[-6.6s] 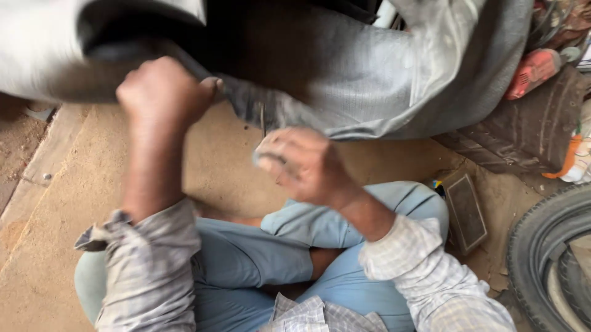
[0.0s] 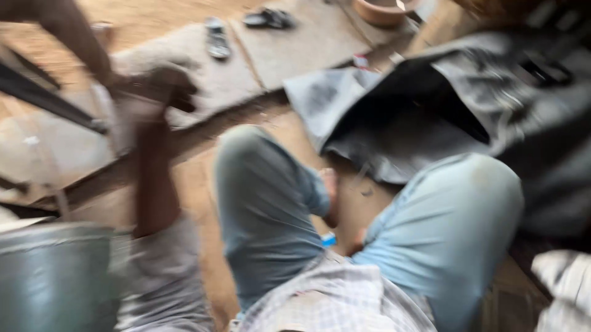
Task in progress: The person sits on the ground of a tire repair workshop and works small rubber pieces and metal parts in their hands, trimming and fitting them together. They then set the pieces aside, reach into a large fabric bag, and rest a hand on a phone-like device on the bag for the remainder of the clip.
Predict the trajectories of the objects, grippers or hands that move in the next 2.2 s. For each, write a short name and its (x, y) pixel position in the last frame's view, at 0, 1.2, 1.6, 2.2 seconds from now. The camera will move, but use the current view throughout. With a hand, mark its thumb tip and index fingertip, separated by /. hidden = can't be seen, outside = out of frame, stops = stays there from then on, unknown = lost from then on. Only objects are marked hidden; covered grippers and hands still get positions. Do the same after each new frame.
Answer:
left hand: (142, 107)/(150, 90) (353, 143)/(339, 136) (357, 146)/(342, 140) (379, 142)/(365, 133)

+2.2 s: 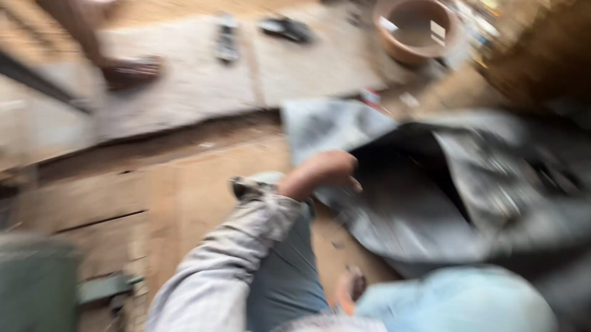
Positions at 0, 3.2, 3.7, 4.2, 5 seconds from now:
left hand: (357, 192)/(347, 175) (365, 217)/(357, 207) (365, 218)/(357, 207) (369, 222)/(363, 211) (374, 221)/(368, 206)

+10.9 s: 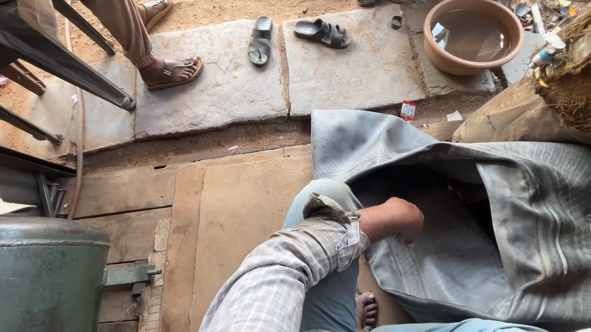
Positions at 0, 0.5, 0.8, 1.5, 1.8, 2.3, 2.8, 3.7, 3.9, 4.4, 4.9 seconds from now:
left hand: (409, 248)/(403, 236) (415, 231)/(407, 191) (428, 228)/(417, 196) (430, 250)/(422, 230) (433, 253)/(423, 234) (422, 247)/(417, 227) (420, 245)/(414, 224) (412, 240)/(414, 212) stops

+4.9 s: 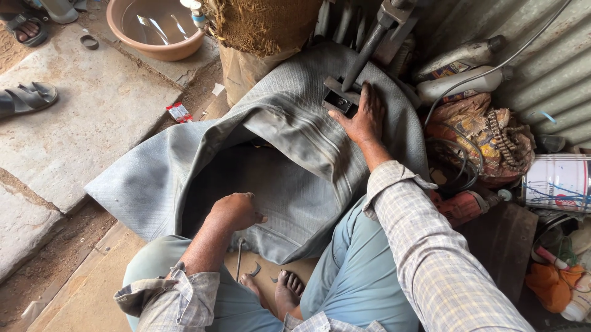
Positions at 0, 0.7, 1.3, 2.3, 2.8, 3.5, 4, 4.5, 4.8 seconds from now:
left hand: (265, 221)/(250, 199) (264, 220)/(249, 200) (264, 222)/(251, 201) (267, 223)/(253, 211) (273, 223)/(261, 215) (278, 218)/(268, 211) stops
right hand: (328, 114)/(366, 82) (331, 111)/(358, 83) (330, 116)/(364, 78) (332, 112)/(358, 86) (333, 113)/(361, 87) (348, 109)/(357, 101) (348, 109)/(360, 100) (345, 110)/(354, 97) (343, 109)/(355, 101)

